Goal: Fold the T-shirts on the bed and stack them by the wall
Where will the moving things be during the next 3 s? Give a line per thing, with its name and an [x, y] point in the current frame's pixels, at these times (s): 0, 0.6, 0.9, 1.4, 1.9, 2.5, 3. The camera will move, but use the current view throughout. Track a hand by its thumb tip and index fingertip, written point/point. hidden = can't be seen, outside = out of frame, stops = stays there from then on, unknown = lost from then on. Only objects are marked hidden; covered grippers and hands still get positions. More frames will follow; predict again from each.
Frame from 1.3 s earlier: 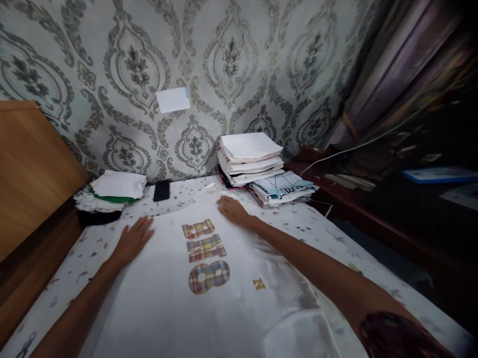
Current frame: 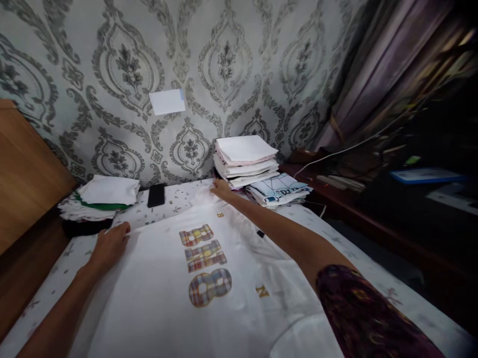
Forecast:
white T-shirt with plaid lettering: [206, 266] [206, 276] [206, 279] stops
left hand: [125, 234]/[130, 233] [108, 259]/[120, 252] [106, 263]/[116, 255] [108, 269]/[115, 261] [111, 267]/[111, 268] [134, 259]/[130, 242] [157, 262]/[156, 242]
right hand: [212, 189]/[213, 188] [244, 243]/[237, 238] [253, 241]/[244, 239] [252, 210]/[249, 212] [246, 208]/[244, 209] [225, 226]/[224, 213] [239, 239]/[233, 229]

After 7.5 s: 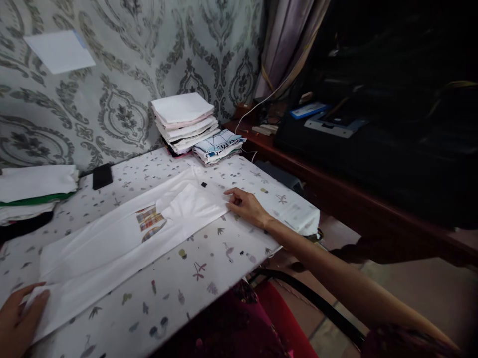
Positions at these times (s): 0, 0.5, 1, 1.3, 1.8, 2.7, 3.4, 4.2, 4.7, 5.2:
right hand: [228, 204]/[223, 196] [196, 186]/[196, 189] [189, 183]/[188, 184] [192, 186]/[188, 184] [193, 186]/[187, 181] [159, 244]/[145, 243] [155, 251]/[144, 247] [211, 223]/[204, 204] [214, 222]/[205, 203] [194, 228]/[190, 214]

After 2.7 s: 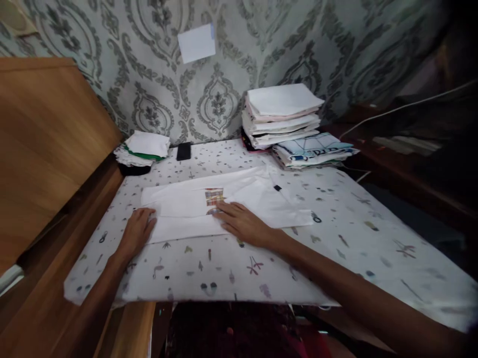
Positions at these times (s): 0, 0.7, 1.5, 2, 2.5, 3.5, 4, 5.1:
white T-shirt with plaid lettering: [215, 203] [215, 203] [215, 203] [215, 203] [215, 203] [211, 203] [226, 200] [234, 198]
left hand: [154, 219]/[156, 213] [151, 202]/[151, 194] unknown
right hand: [223, 224]/[212, 218] [217, 229]/[209, 221] [282, 231]/[278, 208] [284, 231]/[280, 208] [263, 226]/[259, 211] [147, 231]/[143, 228] [202, 224]/[196, 215] [233, 220]/[230, 210]

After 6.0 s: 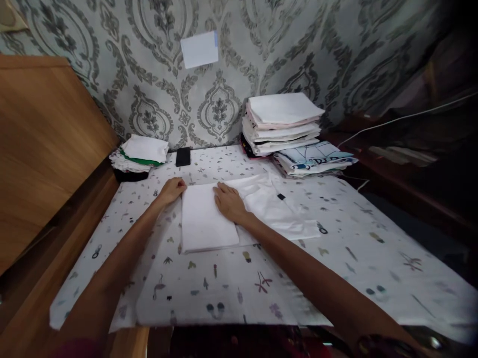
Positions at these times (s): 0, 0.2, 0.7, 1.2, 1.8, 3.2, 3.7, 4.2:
white T-shirt with plaid lettering: [232, 211] [230, 210] [231, 212] [233, 212] [232, 213] [261, 204] [268, 204] [269, 204]
left hand: [185, 187]/[185, 188] [186, 185]/[186, 186] [185, 194]/[187, 193] [185, 250]/[185, 251] [179, 252]/[186, 245] [275, 199]/[263, 185] [295, 199]/[277, 186] [296, 202]/[283, 188]
right hand: [217, 196]/[213, 190] [216, 196]/[213, 189] [216, 198]/[213, 191] [232, 243]/[225, 245] [236, 243]/[228, 248] unknown

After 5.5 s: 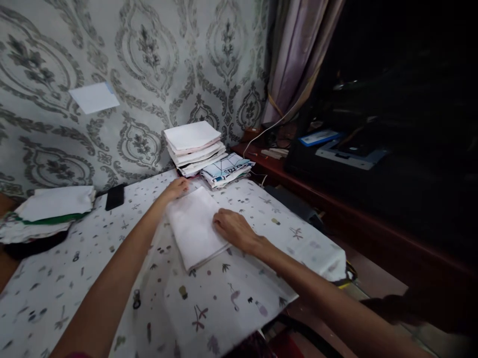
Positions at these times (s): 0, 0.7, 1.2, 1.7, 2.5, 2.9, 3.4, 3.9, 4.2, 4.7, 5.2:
white T-shirt with plaid lettering: [199, 227] [198, 228] [195, 226] [198, 227] [201, 227] [201, 228] [182, 253] [184, 238] [196, 159] [196, 131] [193, 134]
left hand: [188, 186]/[189, 189] [171, 200]/[170, 205] [182, 286]/[192, 279] [179, 284]/[186, 275] [179, 211]/[173, 203] [186, 239]/[185, 232] [140, 267]/[144, 262] [157, 252]/[158, 233] [169, 164]/[168, 153] [177, 134]/[174, 128] [176, 135]/[170, 127]
right hand: [214, 222]/[213, 228] [187, 211]/[192, 198] [179, 220]/[178, 209] [176, 226]/[177, 212] [202, 213]/[199, 206] [183, 207]/[180, 201] [185, 216]/[187, 211] [196, 204]/[194, 204] [214, 142]/[213, 143] [210, 121]/[211, 120] [209, 122]/[210, 115]

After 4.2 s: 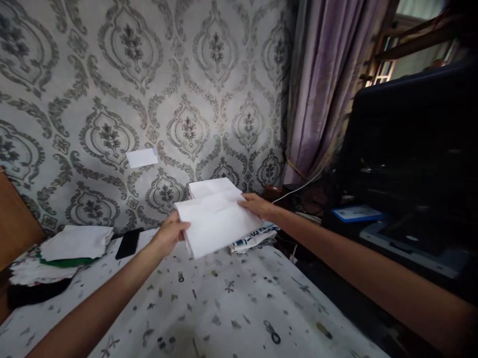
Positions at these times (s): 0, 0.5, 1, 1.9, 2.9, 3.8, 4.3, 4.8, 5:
white T-shirt with plaid lettering: [217, 221] [218, 187] [215, 190] [212, 193] stops
plain white T-shirt: [77, 242] [77, 242] [77, 242] [81, 238] [105, 290] outside outside outside outside
left hand: [190, 225]/[190, 211] [200, 190]/[198, 183] [199, 190]/[194, 181] [118, 240]/[122, 236] [89, 278]/[93, 286] outside/[139, 346] outside outside outside
right hand: [236, 204]/[234, 204] [231, 179]/[232, 178] [230, 180]/[231, 174] [210, 184]/[213, 181] [109, 331]/[118, 305] outside outside [192, 357]/outside outside/[188, 332]

